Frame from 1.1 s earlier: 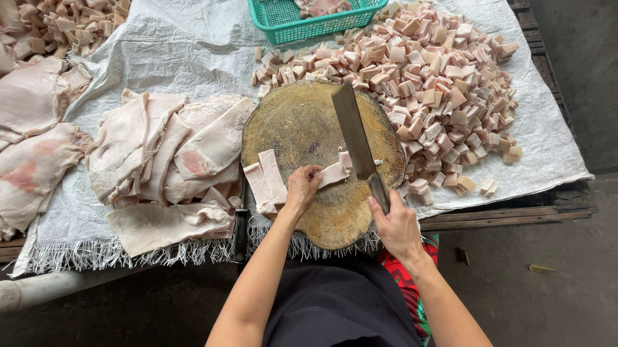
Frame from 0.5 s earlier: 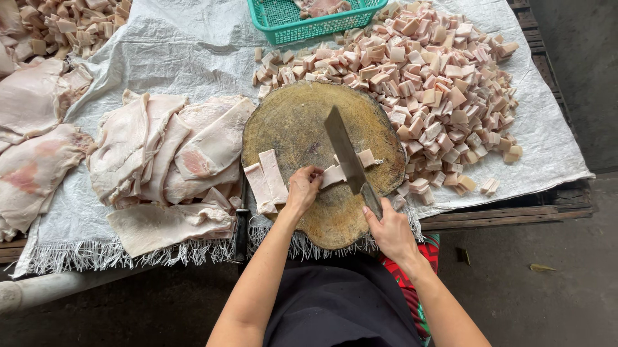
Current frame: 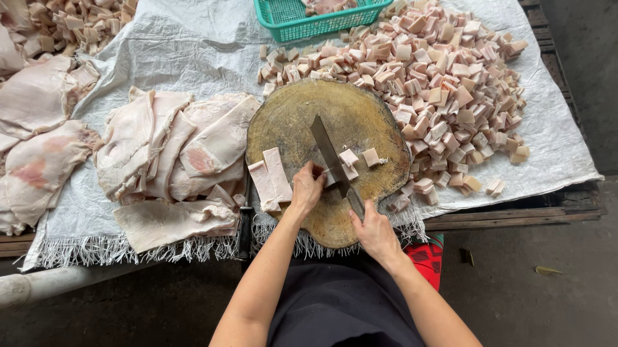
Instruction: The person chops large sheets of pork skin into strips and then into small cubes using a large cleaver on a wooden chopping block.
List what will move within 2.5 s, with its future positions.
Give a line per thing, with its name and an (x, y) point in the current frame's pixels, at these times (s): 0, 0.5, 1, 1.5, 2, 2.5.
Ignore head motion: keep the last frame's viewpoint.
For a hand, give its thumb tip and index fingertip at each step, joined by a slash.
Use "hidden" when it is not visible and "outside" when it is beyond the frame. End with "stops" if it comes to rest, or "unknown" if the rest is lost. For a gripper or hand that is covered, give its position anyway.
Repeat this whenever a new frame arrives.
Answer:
large steel cleaver: (334, 164) (318, 185) (361, 161) (356, 150) (343, 155) (343, 135)
long pork skin strip: (277, 174) (274, 174) (308, 151) (326, 170) (320, 173) (327, 172)
left hand: (323, 174)/(320, 171) (271, 155)/(254, 138) (303, 147)/(299, 145) (304, 176)/(301, 171) (305, 176)/(302, 172) (315, 174)/(313, 169)
right hand: (352, 211)/(362, 208) (343, 230)/(352, 218) (375, 209)/(385, 203) (370, 203)/(380, 197) (360, 200)/(371, 199) (357, 197)/(368, 193)

